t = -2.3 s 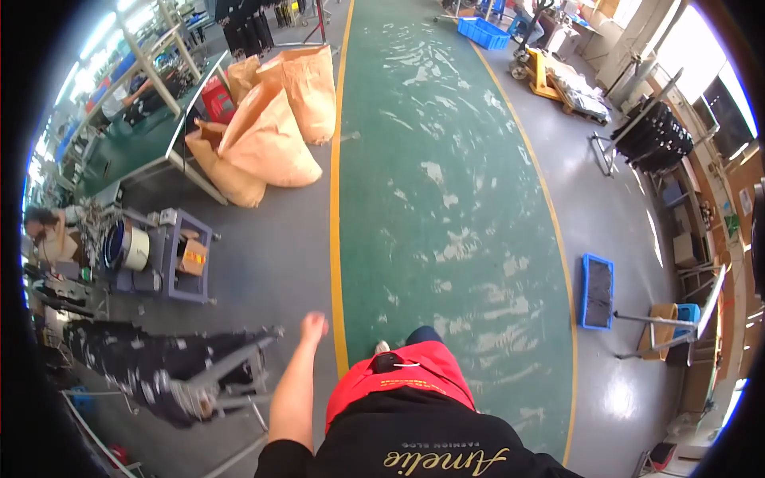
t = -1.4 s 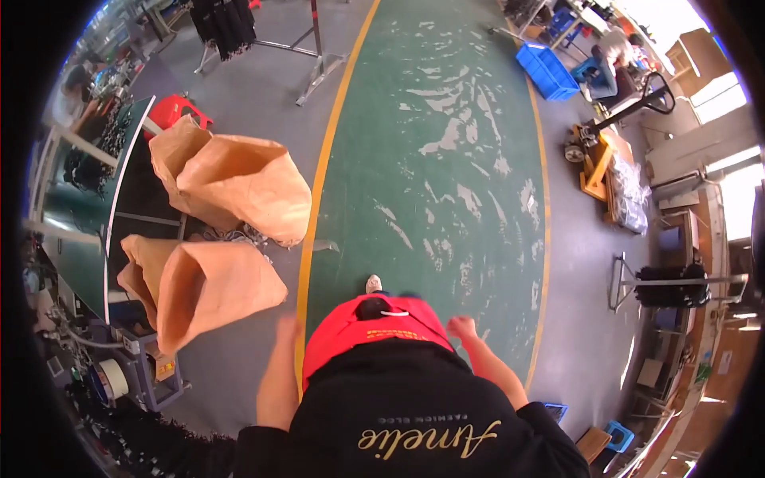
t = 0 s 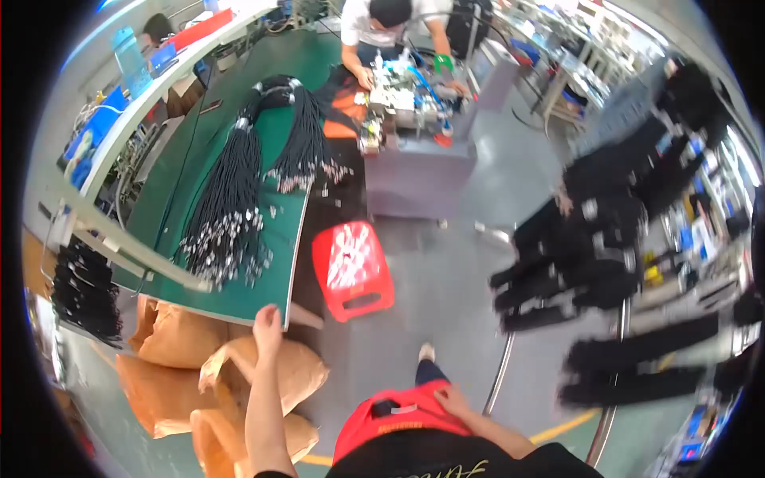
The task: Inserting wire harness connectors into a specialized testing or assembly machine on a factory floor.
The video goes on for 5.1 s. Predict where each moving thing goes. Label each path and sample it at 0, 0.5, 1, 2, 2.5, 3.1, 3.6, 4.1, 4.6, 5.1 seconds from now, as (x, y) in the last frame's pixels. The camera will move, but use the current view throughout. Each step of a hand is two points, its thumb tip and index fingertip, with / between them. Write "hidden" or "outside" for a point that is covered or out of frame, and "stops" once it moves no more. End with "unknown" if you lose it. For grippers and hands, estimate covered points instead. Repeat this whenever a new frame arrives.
red plastic stool: (351, 263) (351, 263) (359, 289) hidden hidden hidden hidden hidden hidden hidden
bunch of black cables with coloured wire ends: (313, 146) (313, 146) (313, 146) (313, 146) (340, 109) (339, 116) (343, 108) (340, 110) (343, 108) (347, 109)
left hand: (279, 310)/(276, 305) (259, 237)/(247, 232) (261, 250)/(243, 245) (243, 189)/(237, 190) (355, 136)/(364, 127) (357, 136)/(365, 128) (360, 129)/(367, 120) (361, 128)/(368, 120) (358, 135)/(364, 126) (362, 137)/(364, 128)
right hand: (434, 397)/(438, 395) (420, 279)/(424, 275) (358, 268)/(354, 261) (385, 217)/(391, 224) (383, 135)/(381, 141) (384, 128)/(384, 136) (384, 125)/(384, 130) (386, 122)/(387, 128) (379, 132)/(379, 139) (378, 125)/(379, 122)

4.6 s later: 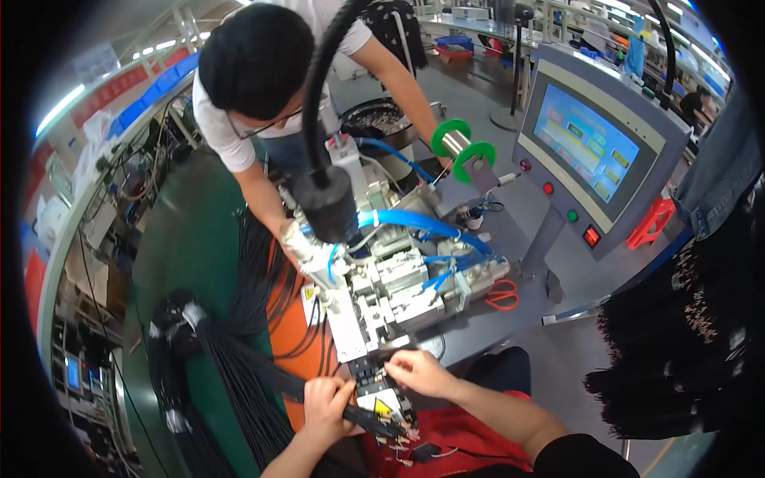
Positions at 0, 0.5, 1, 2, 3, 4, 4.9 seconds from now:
bunch of black cables with coloured wire ends: (293, 386) (296, 394) (307, 394) (302, 397) (296, 397) (324, 393) (330, 401)
left hand: (353, 400)/(355, 385) (365, 411)/(359, 397) (367, 414)/(364, 400) (370, 405)/(361, 398) (368, 407)/(359, 398) (376, 398)/(370, 391) (386, 404)/(379, 395)
right hand: (386, 368)/(391, 374) (386, 392)/(383, 382) (391, 399)/(386, 389) (384, 407)/(375, 391) (379, 404)/(372, 393) (393, 395)/(379, 385) (387, 393)/(381, 385)

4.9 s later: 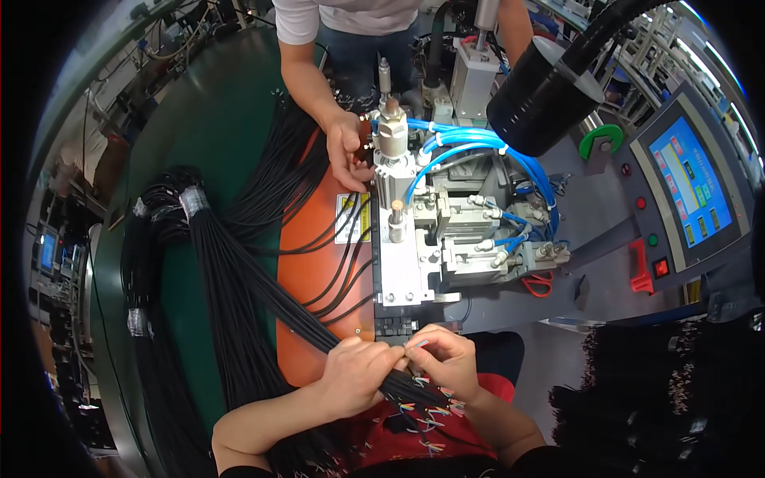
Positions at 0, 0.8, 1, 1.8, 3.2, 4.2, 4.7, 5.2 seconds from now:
bunch of black cables with coloured wire ends: (319, 336) (324, 331) (323, 329) (321, 331) (322, 328) (321, 326) (319, 323) (297, 314)
left hand: (404, 367)/(401, 356) (405, 360)/(401, 351) (402, 360)/(399, 353) (396, 371)/(393, 361) (388, 357)/(411, 327) (386, 351)/(409, 323) (384, 352)/(407, 325) (361, 354)/(377, 333)
right hand: (408, 354)/(405, 343) (421, 348)/(409, 340) (419, 348)/(408, 341) (417, 347)/(413, 340) (419, 332)/(424, 327) (422, 330)/(423, 321) (420, 328)/(421, 318) (409, 325)/(414, 329)

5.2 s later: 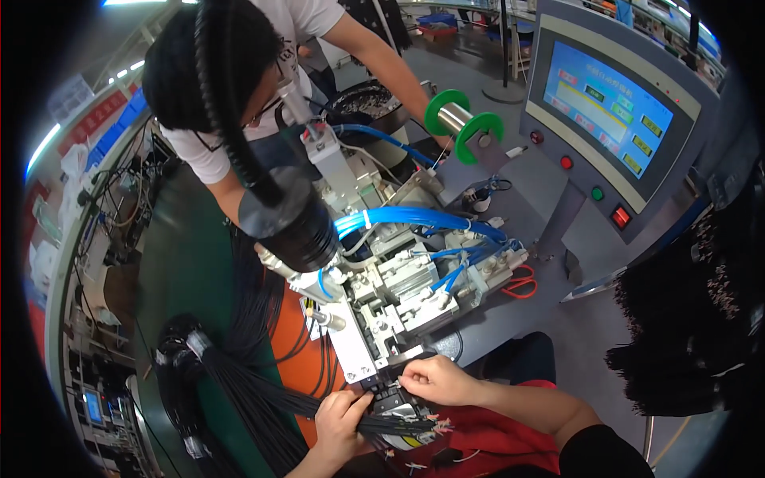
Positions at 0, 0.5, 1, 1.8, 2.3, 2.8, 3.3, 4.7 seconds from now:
bunch of black cables with coloured wire ends: (304, 405) (314, 407) (313, 408) (306, 408) (307, 407) (307, 406) (309, 408) (335, 406)
left hand: (371, 418)/(374, 398) (383, 416)/(388, 390) (382, 414)/(392, 392) (382, 431)/(371, 400) (388, 435)/(373, 403) (382, 425)/(376, 399) (381, 420)/(376, 397) (394, 413)/(392, 392)
right hand: (401, 382)/(410, 382) (408, 381)/(417, 389) (408, 380)/(412, 391) (544, 373)/(563, 353) (545, 371)/(565, 354) (548, 374)/(565, 353) (550, 371)/(567, 352) (559, 409)/(571, 405)

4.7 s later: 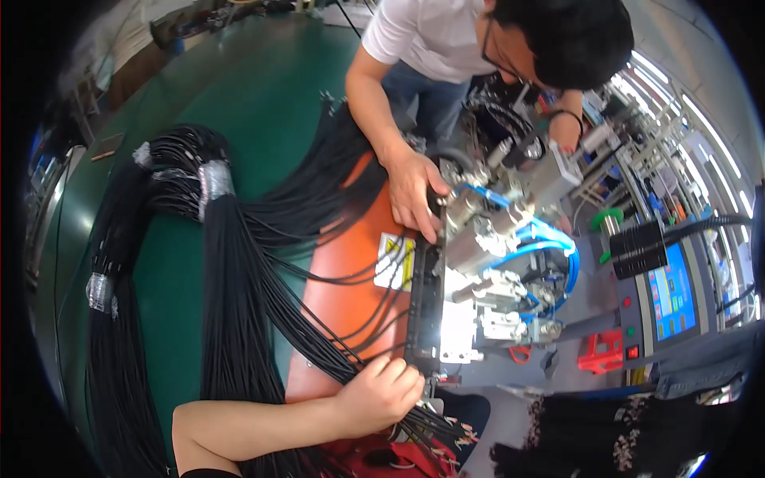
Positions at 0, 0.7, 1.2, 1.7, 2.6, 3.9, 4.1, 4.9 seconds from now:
bunch of black cables with coloured wire ends: (335, 361) (319, 359) (326, 345) (326, 360) (348, 367) (352, 370) (350, 369) (339, 368)
left hand: (404, 399)/(416, 379) (396, 389)/(423, 374) (408, 381)/(432, 363) (392, 414)/(408, 398) (415, 407)/(427, 394) (420, 400)/(427, 389) (414, 403)/(426, 390) (415, 409)/(416, 399)
right hand: (447, 461)/(454, 463) (429, 368)/(424, 378) (440, 358)/(437, 376) (443, 386)/(444, 376) (435, 395)/(430, 381) (438, 392)/(435, 386) stops

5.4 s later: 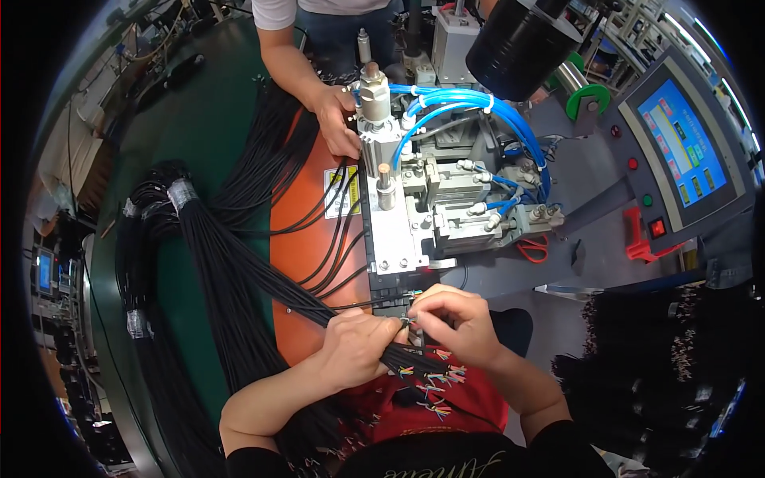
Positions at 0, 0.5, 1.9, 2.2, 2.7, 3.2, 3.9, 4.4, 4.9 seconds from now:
left hand: (406, 344)/(395, 335) (406, 339)/(399, 327) (397, 339)/(397, 317) (397, 340)/(401, 322) (397, 347)/(399, 324) (398, 347)/(399, 325) (409, 335)/(408, 328) (397, 348)/(404, 327) (389, 359)/(399, 338)
right hand: (421, 312)/(416, 303) (419, 321)/(410, 314) (415, 390)/(413, 380) (434, 319)/(424, 305) (415, 321)/(407, 320) (410, 324)/(407, 307) (430, 320)/(412, 313) (426, 319)/(414, 314) (426, 324)/(414, 323)

